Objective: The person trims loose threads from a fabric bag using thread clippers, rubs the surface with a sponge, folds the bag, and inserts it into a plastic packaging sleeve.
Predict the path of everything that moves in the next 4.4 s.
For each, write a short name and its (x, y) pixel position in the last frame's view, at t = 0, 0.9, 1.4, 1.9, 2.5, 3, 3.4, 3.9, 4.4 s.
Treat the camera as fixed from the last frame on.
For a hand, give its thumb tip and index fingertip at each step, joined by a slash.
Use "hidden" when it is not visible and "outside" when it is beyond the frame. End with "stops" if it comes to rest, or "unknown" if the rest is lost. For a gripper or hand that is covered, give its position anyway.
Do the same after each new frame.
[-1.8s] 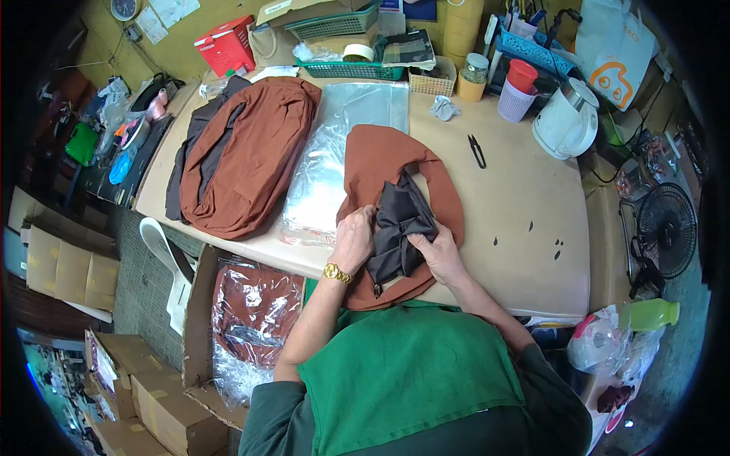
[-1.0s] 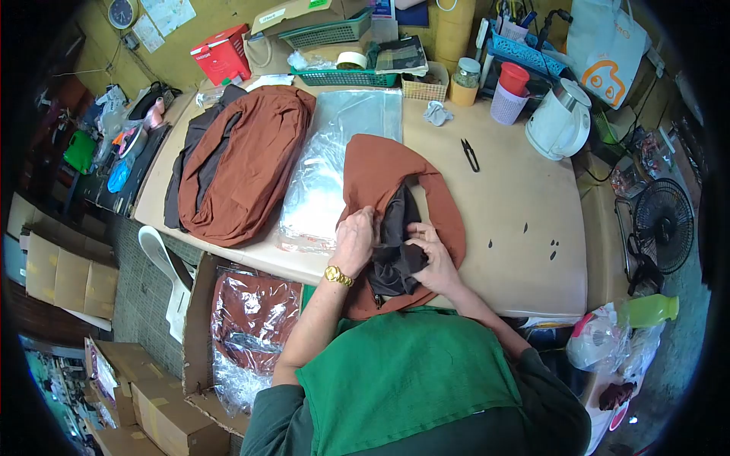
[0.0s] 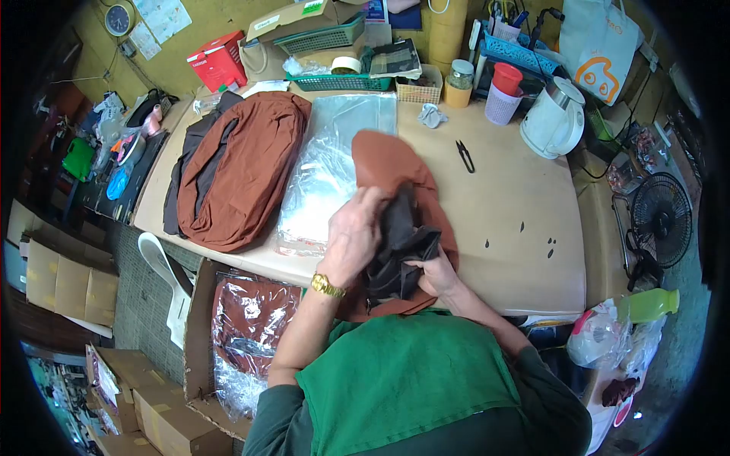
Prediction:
rust-brown fabric shoulder bag: (401, 217) (417, 176) (401, 178) (409, 181) (383, 193) (381, 201) (385, 205) (390, 207) (394, 199)
left hand: (379, 213)/(383, 200) (401, 245)/(407, 231) (381, 217)/(373, 197) (342, 214)/(334, 206) (358, 215)/(352, 215) (363, 229)/(352, 215) (371, 253)/(355, 249) (389, 263)/(380, 248) (374, 251)/(370, 237)
right hand: (405, 252)/(400, 234) (436, 178)/(421, 161) (419, 178)/(436, 151) (444, 177)/(454, 158) (413, 209)/(425, 172) (422, 225)/(428, 196) (417, 283)/(403, 274) (473, 155)/(473, 141) (436, 219)/(442, 215)

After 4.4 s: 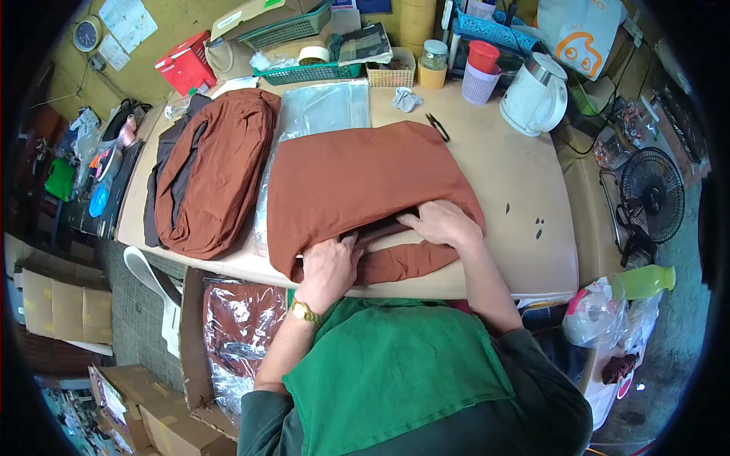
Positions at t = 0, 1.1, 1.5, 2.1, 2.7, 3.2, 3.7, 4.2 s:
rust-brown fabric shoulder bag: (368, 190) (364, 180) (379, 196) (400, 197) (399, 186) (392, 191) (382, 184) (373, 185)
left hand: (352, 246)/(347, 232) (421, 191)/(421, 189) (379, 270)/(376, 245) (391, 252)/(398, 245) (337, 279)/(319, 243) (288, 164)/(288, 168) (384, 240)/(371, 204) (388, 250)/(384, 220)
right hand: (415, 207)/(421, 202) (453, 246)/(446, 239) (414, 244)/(408, 244) (378, 246)/(364, 233) (398, 160)/(397, 144) (420, 167)/(421, 151) (390, 216)/(386, 196) (397, 262)/(401, 230)

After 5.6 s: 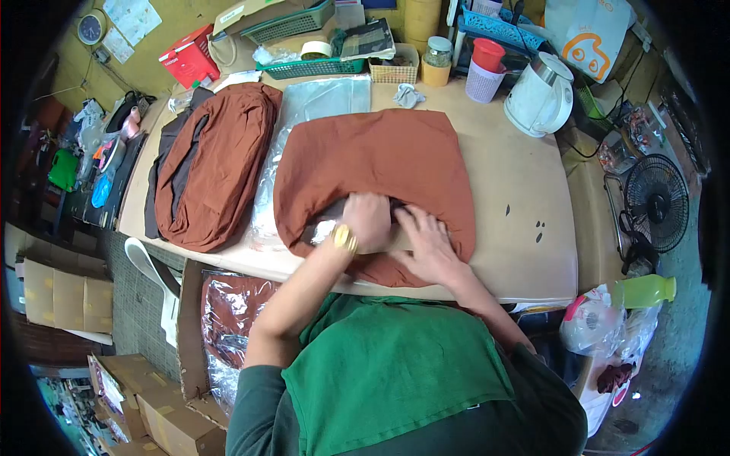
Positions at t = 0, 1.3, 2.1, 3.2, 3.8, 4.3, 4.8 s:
rust-brown fabric shoulder bag: (374, 179) (399, 175) (393, 189) (386, 195) (382, 197) (392, 205) (393, 206)
small grey cleaning cloth: (408, 96) (408, 96) (408, 96) (408, 96) (406, 87) (389, 217) (382, 228)
left hand: (382, 222)/(381, 204) (367, 257)/(357, 253) (337, 272)/(326, 273) (348, 207)/(341, 180) (366, 221)/(350, 184) (381, 230)/(365, 189) (381, 234)/(364, 193)
right hand: (398, 250)/(402, 210) (380, 259)/(376, 250) (484, 194)/(490, 198) (458, 140)/(453, 134) (413, 91)/(420, 89) (396, 223)/(402, 216) (394, 246)/(390, 243)

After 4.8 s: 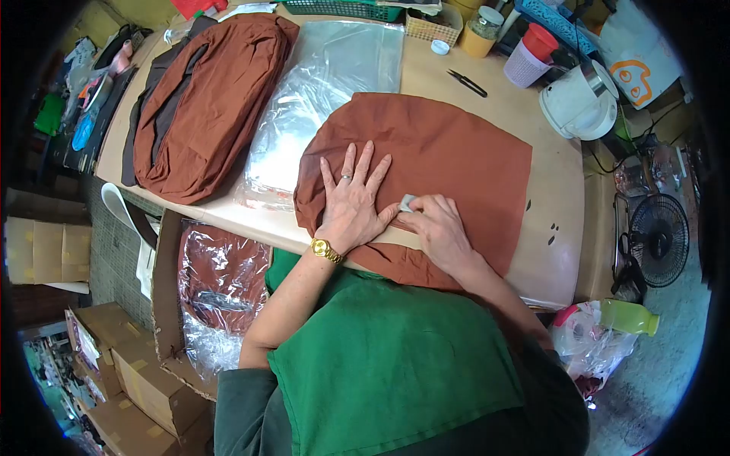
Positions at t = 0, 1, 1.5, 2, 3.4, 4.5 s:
left hand: (399, 207)/(386, 156) (399, 206)/(383, 155) (397, 205)/(383, 154) (396, 205)/(382, 152) (399, 228)/(395, 229) (396, 200)/(393, 197)
right hand: (413, 224)/(409, 219) (419, 224)/(417, 224) (422, 222)/(419, 223) (405, 216)/(402, 217) (427, 205)/(430, 211) (426, 203)/(429, 206)

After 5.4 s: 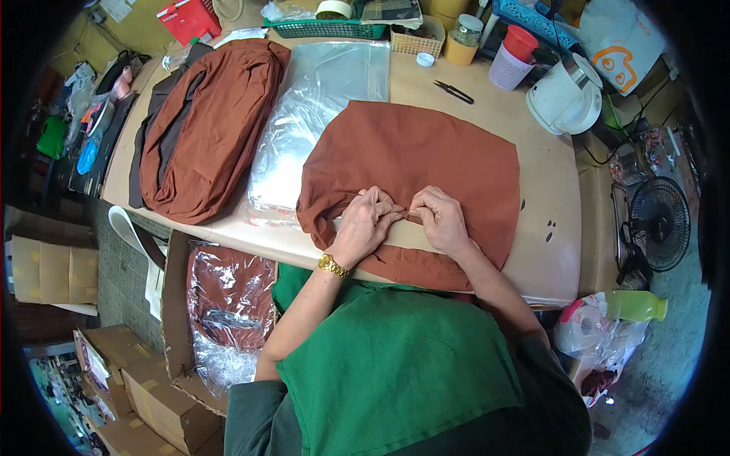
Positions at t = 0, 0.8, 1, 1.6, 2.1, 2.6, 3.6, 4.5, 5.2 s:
black thread clippers: (454, 92) (454, 92) (454, 92) (458, 80) (433, 210) (424, 215) (461, 111) stops
small grey cleaning cloth: hidden hidden (464, 134) (436, 132) (436, 132) (436, 132) (434, 146) (412, 231) (406, 233)
left hand: (396, 216)/(397, 208) (416, 217)/(414, 213) (411, 220)/(406, 220) (404, 220)/(401, 222) (404, 220)/(400, 221) (403, 215)/(403, 215) (375, 247)/(381, 227) (389, 227)/(394, 196) (389, 226)/(393, 195)
right hand: (419, 210)/(418, 211) (438, 204)/(436, 199) (470, 119)/(465, 117) (470, 86)/(466, 84) (429, 224)/(441, 205) (422, 223)/(436, 210) (433, 146)/(429, 138) (414, 232)/(414, 233) (414, 239)/(407, 236)

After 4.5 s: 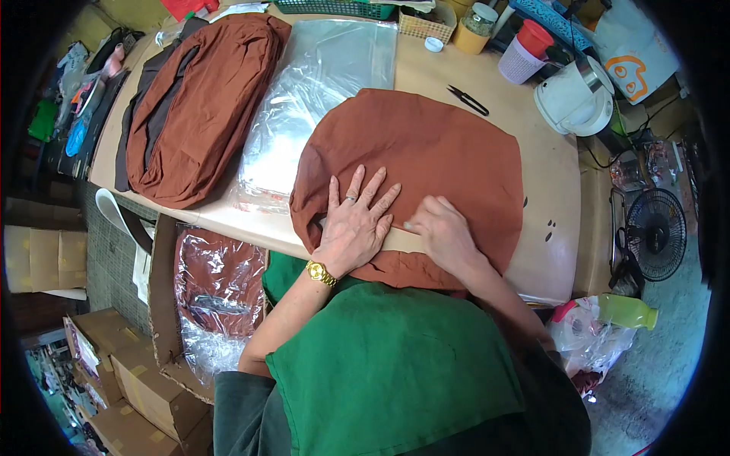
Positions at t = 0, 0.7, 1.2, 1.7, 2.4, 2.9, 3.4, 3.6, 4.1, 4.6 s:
small grey cleaning cloth: (413, 223) (407, 226) (397, 222) (439, 220) (405, 229) (438, 228) (436, 220) (437, 223) (438, 222) (421, 232)
left hand: (389, 218)/(396, 186) (389, 217)/(395, 184) (390, 217)/(394, 184) (392, 219)/(385, 209) (396, 213)/(384, 208) (395, 218)/(387, 212) (408, 231)/(407, 228) (410, 226)/(406, 226) (404, 229)/(405, 222) (370, 190)/(371, 211)
right hand: (415, 224)/(416, 225) (415, 233)/(408, 229) (408, 225)/(403, 223) (438, 216)/(434, 219) (415, 231)/(411, 230) (443, 227)/(441, 227) (443, 218)/(438, 215) (435, 224)/(436, 218) (436, 224)/(437, 217) (418, 230)/(421, 231)

